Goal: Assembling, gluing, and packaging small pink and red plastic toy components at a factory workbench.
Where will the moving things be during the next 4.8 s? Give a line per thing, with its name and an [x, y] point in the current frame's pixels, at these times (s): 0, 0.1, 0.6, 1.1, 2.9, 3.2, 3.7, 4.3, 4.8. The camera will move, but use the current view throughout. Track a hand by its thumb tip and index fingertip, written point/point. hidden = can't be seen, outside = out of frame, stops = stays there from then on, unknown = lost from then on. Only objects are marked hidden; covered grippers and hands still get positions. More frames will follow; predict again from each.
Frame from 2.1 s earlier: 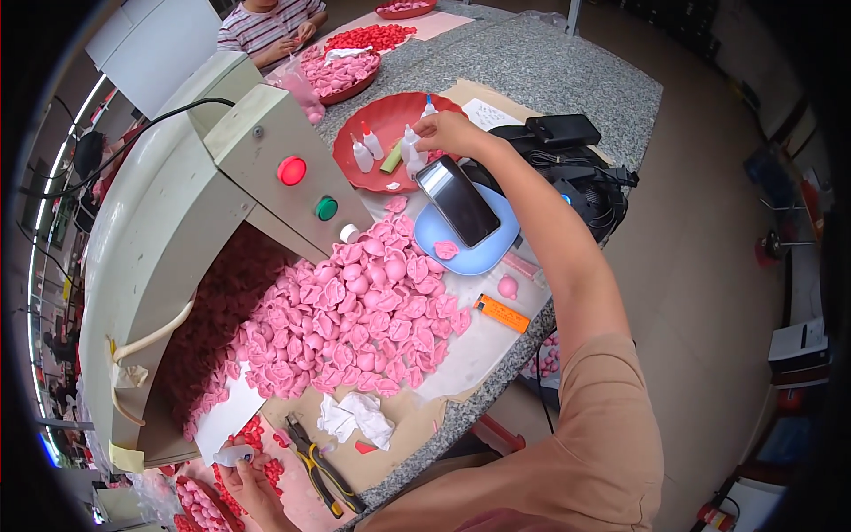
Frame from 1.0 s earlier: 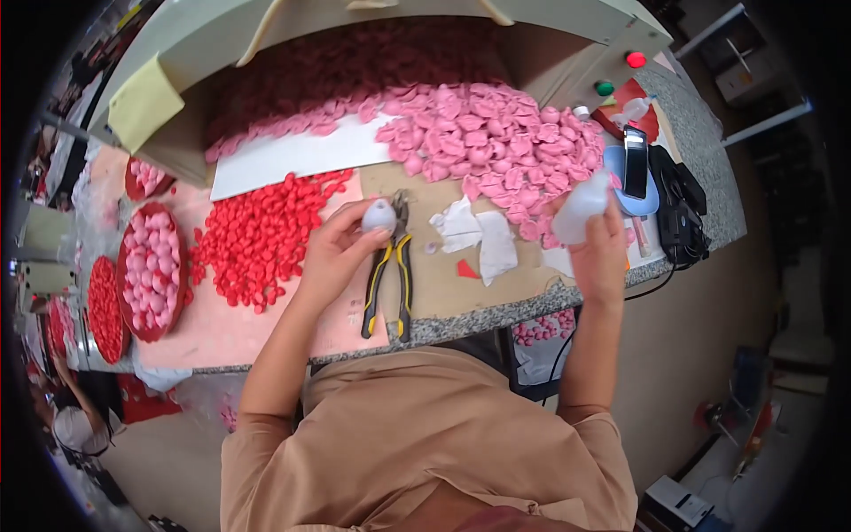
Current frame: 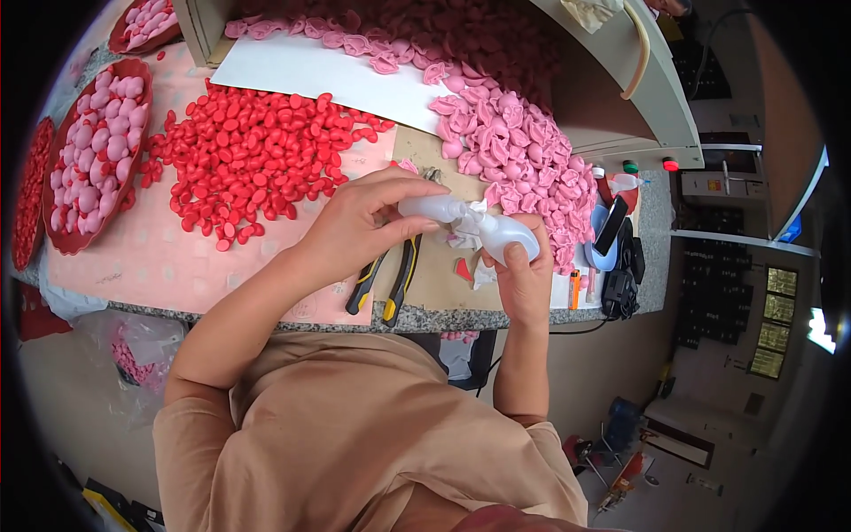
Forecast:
large translucent refill bottle: [508, 237] [509, 237] [522, 236] [527, 236] [530, 231] [531, 231] [536, 229] stops
right hand: [516, 245]/[508, 225] [513, 244]/[510, 225] [511, 245]/[521, 225] [511, 248]/[523, 225] [513, 245]/[525, 219] [512, 244]/[528, 219] [517, 244]/[533, 213] stops

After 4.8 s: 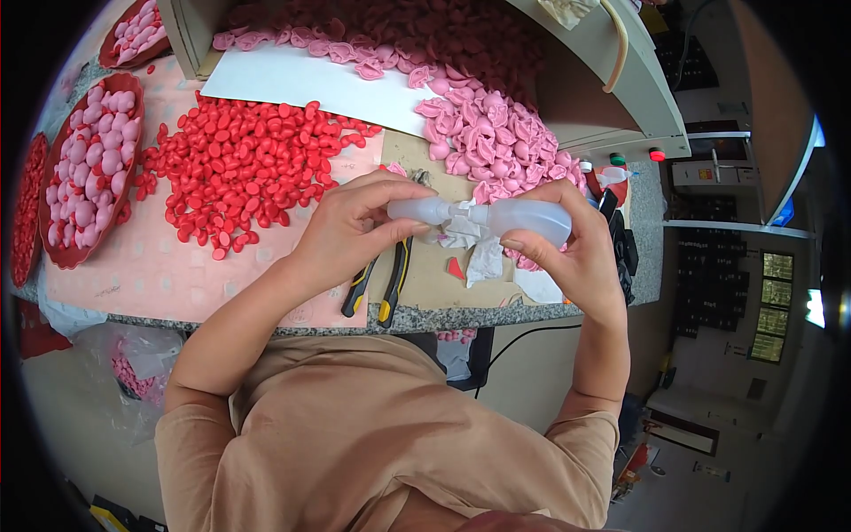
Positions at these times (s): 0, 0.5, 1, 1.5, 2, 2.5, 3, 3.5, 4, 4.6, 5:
small translucent glue bottle: [419, 210] [419, 210] [419, 209] [419, 209] [418, 208] [420, 208] [436, 197] [388, 159] [387, 126] [383, 111] [410, 114]
large translucent refill bottle: [528, 221] [528, 221] [529, 220] [528, 219] [528, 221] [518, 225] [589, 222] [642, 190] [605, 176] [614, 179] [614, 179]
right hand: [506, 241]/[525, 206] [506, 241]/[525, 206] [505, 242]/[526, 206] [505, 242]/[524, 206] [505, 242]/[525, 207] [497, 244]/[512, 209] [578, 235]/[593, 207] [641, 189]/[648, 188] [600, 177]/[609, 171] [613, 175]/[623, 164] [606, 134]/[608, 127]

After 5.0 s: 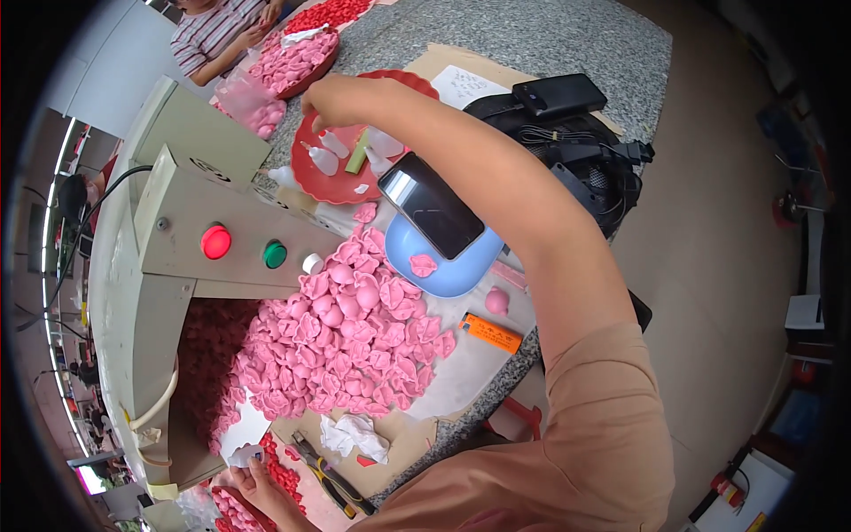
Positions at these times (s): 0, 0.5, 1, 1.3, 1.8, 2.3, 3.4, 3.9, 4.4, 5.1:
small translucent glue bottle: [245, 455] [258, 471] [310, 512] [316, 515] [307, 524] stops
glue bottle with blue label: [334, 144] [334, 110] [270, 297] [259, 485] outside outside outside outside outside outside
red glue bottle cap: hidden hidden hidden [238, 485] outside outside outside [331, 477] [397, 416] hidden
left hand: [250, 462]/[239, 452] [273, 471]/[257, 464] [321, 508]/[307, 505] [326, 512]/[311, 508] outside outside outside outside outside outside
right hand: [316, 130]/[312, 118] [332, 74]/[335, 69] unknown

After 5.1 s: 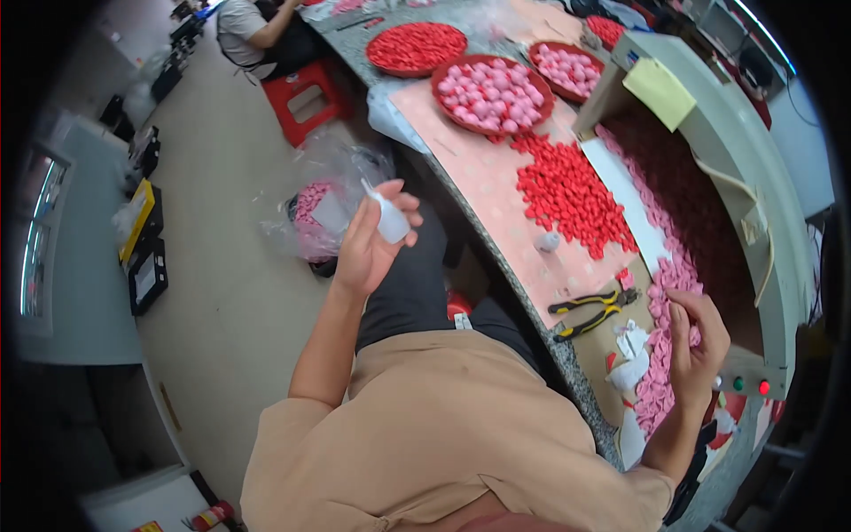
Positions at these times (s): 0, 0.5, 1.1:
glue bottle with blue label: [390, 219] [285, 235] [289, 211]
left hand: [365, 200]/[396, 187] [288, 232]/[295, 222] [296, 209]/[297, 204]
right hand: [676, 307]/[672, 297] [437, 34]/[441, 34] [338, 46]/[346, 32]

